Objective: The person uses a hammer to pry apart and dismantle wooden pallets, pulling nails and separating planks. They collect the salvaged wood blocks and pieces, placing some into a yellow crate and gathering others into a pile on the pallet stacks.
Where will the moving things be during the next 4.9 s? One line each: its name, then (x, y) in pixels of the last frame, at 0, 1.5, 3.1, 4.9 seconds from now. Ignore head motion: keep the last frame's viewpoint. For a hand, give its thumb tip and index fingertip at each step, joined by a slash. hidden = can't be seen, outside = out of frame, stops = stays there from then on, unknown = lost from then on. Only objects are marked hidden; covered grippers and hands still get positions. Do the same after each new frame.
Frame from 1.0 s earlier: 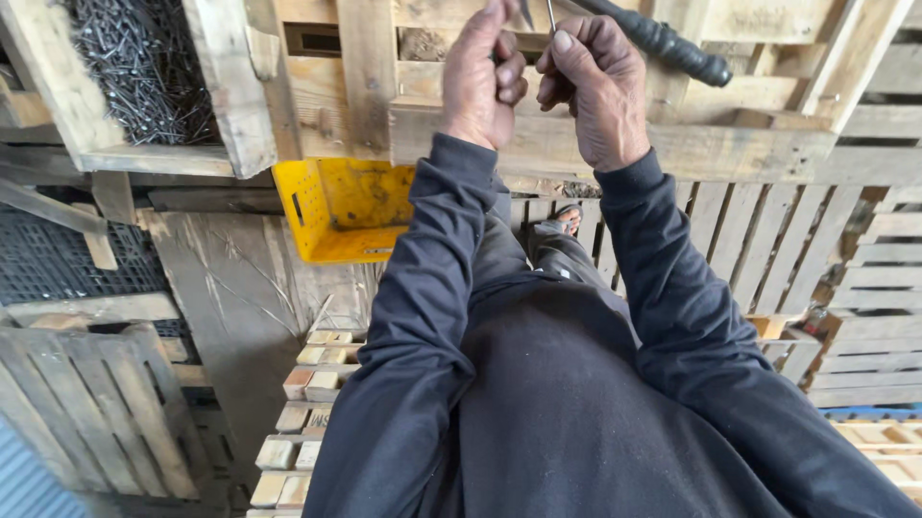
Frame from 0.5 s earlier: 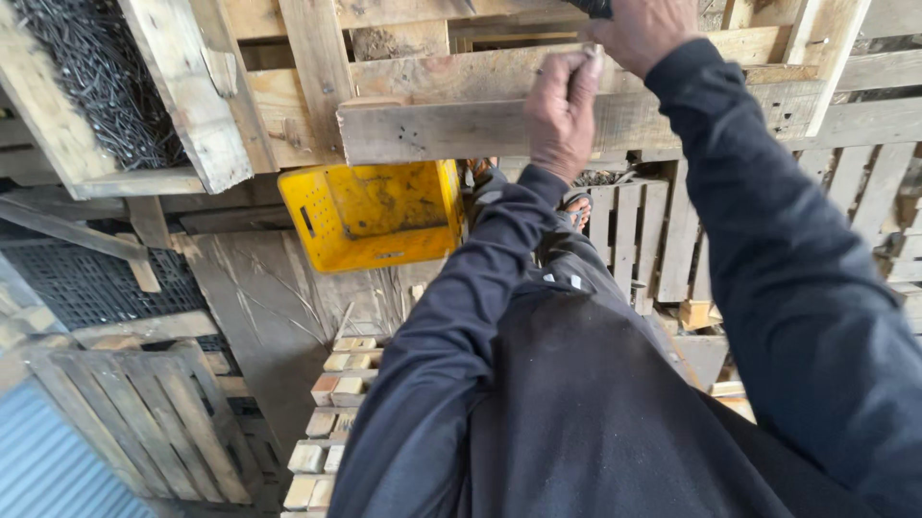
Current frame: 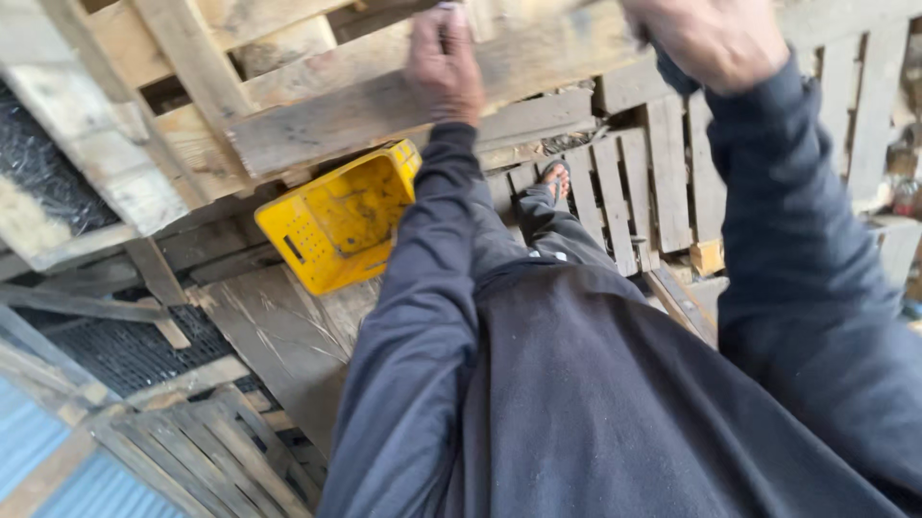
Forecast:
claw hammer with black handle: hidden (700, 127) outside (695, 114)
left hand: (451, 11)/(449, 20) (653, 21)/(643, 17) outside unknown

